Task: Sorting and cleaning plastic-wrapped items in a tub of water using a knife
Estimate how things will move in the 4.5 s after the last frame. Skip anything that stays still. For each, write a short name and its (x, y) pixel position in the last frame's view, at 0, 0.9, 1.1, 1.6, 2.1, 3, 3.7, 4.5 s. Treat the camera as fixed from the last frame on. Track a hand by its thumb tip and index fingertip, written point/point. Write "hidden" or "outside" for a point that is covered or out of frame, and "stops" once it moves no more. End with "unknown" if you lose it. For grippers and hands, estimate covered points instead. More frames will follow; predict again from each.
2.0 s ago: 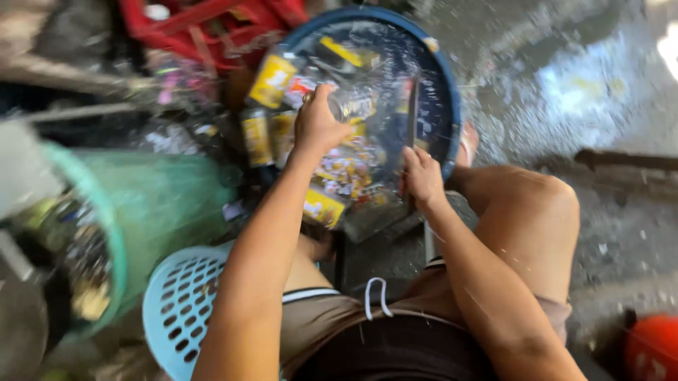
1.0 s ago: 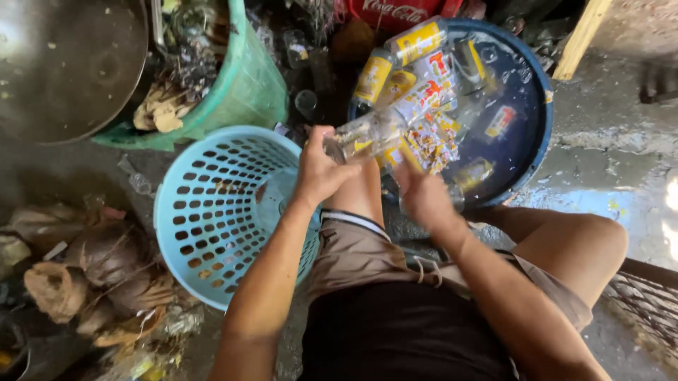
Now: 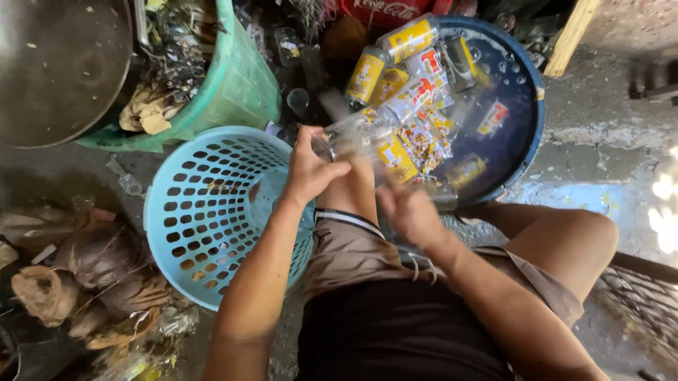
kitchen knife: (366, 153) (366, 151) (389, 134) (385, 141) (436, 154) (506, 165) (489, 142) (364, 155)
clear drinking glass: (355, 137) (351, 147) (356, 141) (359, 146) (377, 142) (481, 114) (434, 93) (340, 156)
left hand: (347, 166)/(322, 130) (337, 176)/(322, 135) (341, 175)/(325, 133) (342, 175)/(332, 136) (363, 164)/(361, 127) (464, 116)/(487, 95) (405, 118)/(412, 70) (337, 184)/(318, 144)
right hand: (381, 187)/(384, 166) (373, 186)/(372, 163) (380, 178)/(380, 161) (380, 174)/(381, 153) (431, 165)/(429, 153) (493, 163)/(488, 169) (478, 158)/(478, 152) (382, 181)/(378, 158)

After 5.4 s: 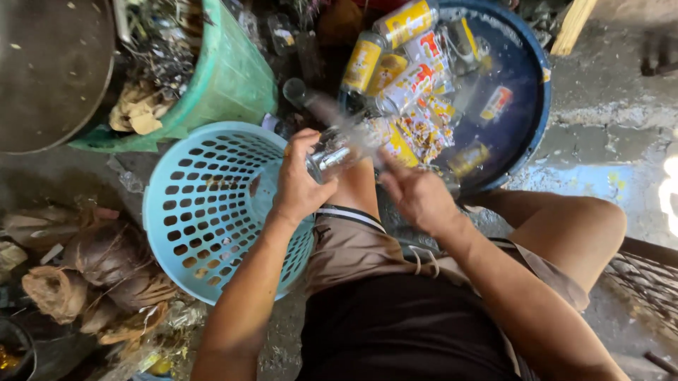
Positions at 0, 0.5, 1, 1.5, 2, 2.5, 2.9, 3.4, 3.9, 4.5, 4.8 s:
kitchen knife: (366, 146) (346, 168) (364, 145) (376, 140) (386, 133) (388, 132) (388, 129) (393, 129) (497, 157) (512, 152) (505, 126)
clear drinking glass: (344, 149) (356, 157) (353, 160) (350, 153) (344, 148) (344, 145) (344, 143) (351, 140) (486, 103) (481, 98) (486, 92)
left hand: (332, 180)/(320, 142) (339, 176)/(334, 157) (338, 181)/(341, 155) (336, 177)/(327, 141) (338, 177)/(318, 134) (343, 176)/(319, 136) (345, 176)/(320, 136) (351, 171)/(326, 132) (462, 118)/(478, 83) (470, 103)/(487, 79) (471, 100)/(486, 78)
right hand: (389, 171)/(389, 159) (373, 188)/(371, 171) (378, 177)/(377, 157) (383, 177)/(382, 159) (387, 174)/(385, 151) (387, 171)/(389, 147) (387, 169)/(393, 181) (388, 179)/(400, 189) (489, 158)/(479, 163) (501, 158)/(493, 164) (500, 141)/(495, 151)

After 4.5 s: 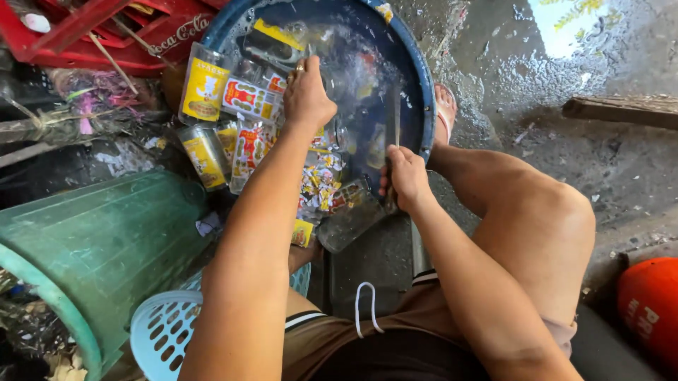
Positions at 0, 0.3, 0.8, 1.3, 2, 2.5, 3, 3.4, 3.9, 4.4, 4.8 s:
kitchen knife: (394, 132) (354, 131) (298, 219) (220, 332) (223, 275) (231, 292) (227, 265) (220, 303) (216, 280) (225, 297) (231, 291)
clear drinking glass: (328, 90) (322, 90) (206, 257) (199, 305) (200, 292) (200, 279) (199, 283) (196, 306) (202, 309) (219, 307) (213, 309)
left hand: (322, 103)/(316, 67) (313, 110)/(309, 77) (220, 286)/(168, 262) (218, 324)/(170, 318) (218, 319)/(171, 297) (217, 309)/(174, 289) (218, 308)/(174, 289) (218, 327)/(166, 319) (220, 330)/(171, 327) (232, 321)/(198, 326) (220, 326)/(188, 331)
right hand: (387, 148)/(383, 160) (362, 148)/(363, 165) (310, 243)/(310, 219) (247, 349)/(230, 325) (257, 305)/(241, 282) (257, 303)/(244, 283) (255, 296)/(247, 274) (250, 318)/(230, 293) (248, 312)/(238, 291) (262, 321)/(246, 297) (266, 315)/(263, 297)

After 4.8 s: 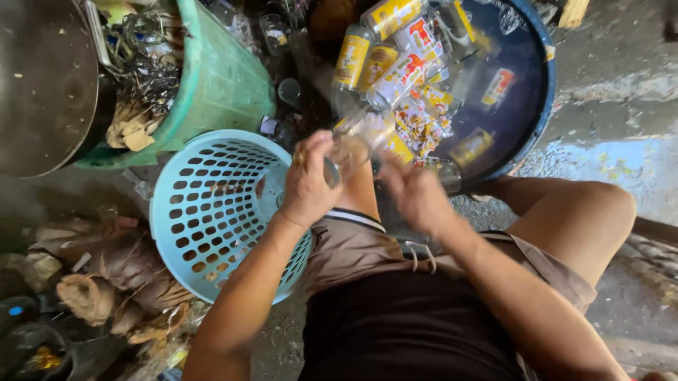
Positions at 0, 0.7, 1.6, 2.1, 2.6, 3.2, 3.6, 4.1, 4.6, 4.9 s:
kitchen knife: (373, 143) (480, 102) (499, 113) (399, 144) (383, 138) (384, 137) (368, 149) (387, 142) (383, 120) (385, 130)
clear drinking glass: (355, 145) (454, 91) (484, 72) (354, 132) (343, 150) (337, 140) (333, 136) (335, 133) (336, 127) (363, 105)
left hand: (333, 170)/(333, 144) (433, 112)/(440, 68) (467, 91)/(479, 57) (343, 163)/(328, 117) (325, 183)/(313, 140) (330, 170)/(305, 126) (332, 168)/(303, 129) (309, 135)/(309, 147) (299, 127)/(328, 151) (321, 114)/(359, 140)
right hand: (389, 177)/(388, 166) (470, 127)/(467, 136) (498, 127)/(483, 134) (401, 183)/(401, 176) (387, 178)/(383, 155) (379, 180)/(384, 179) (379, 192)/(376, 167) (395, 182)/(392, 157) (383, 173)/(383, 163) (407, 167)/(401, 152)

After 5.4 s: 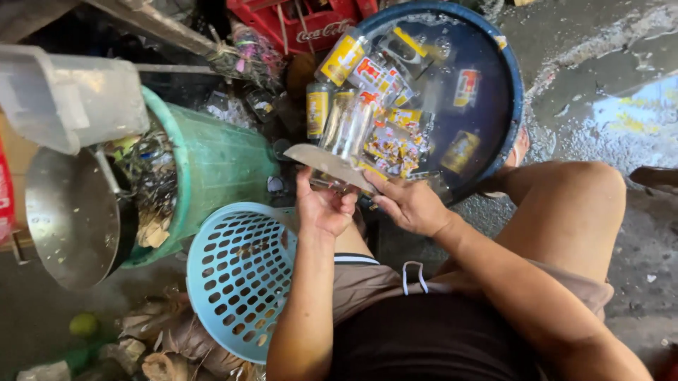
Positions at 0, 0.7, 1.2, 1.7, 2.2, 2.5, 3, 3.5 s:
kitchen knife: (352, 176) (465, 149) (463, 129) (479, 159) (474, 156) (475, 162) (473, 107) (491, 50)
clear drinking glass: (344, 138) (432, 92) (437, 91) (261, 161) (276, 244) (292, 229) hidden hidden
left hand: (309, 158)/(346, 177) (438, 93)/(409, 97) (453, 98)/(424, 90) (267, 183)/(250, 164) (286, 241)/(266, 251) (307, 230)/(289, 224) (303, 233)/(285, 220) (350, 117)/(350, 123)
right hand: (381, 192)/(375, 173) (466, 153)/(455, 162) (461, 145)/(458, 156) (482, 148)/(477, 168) (480, 168)/(478, 179) (482, 174)/(484, 187) (474, 117)/(477, 144) (481, 64)/(482, 56)

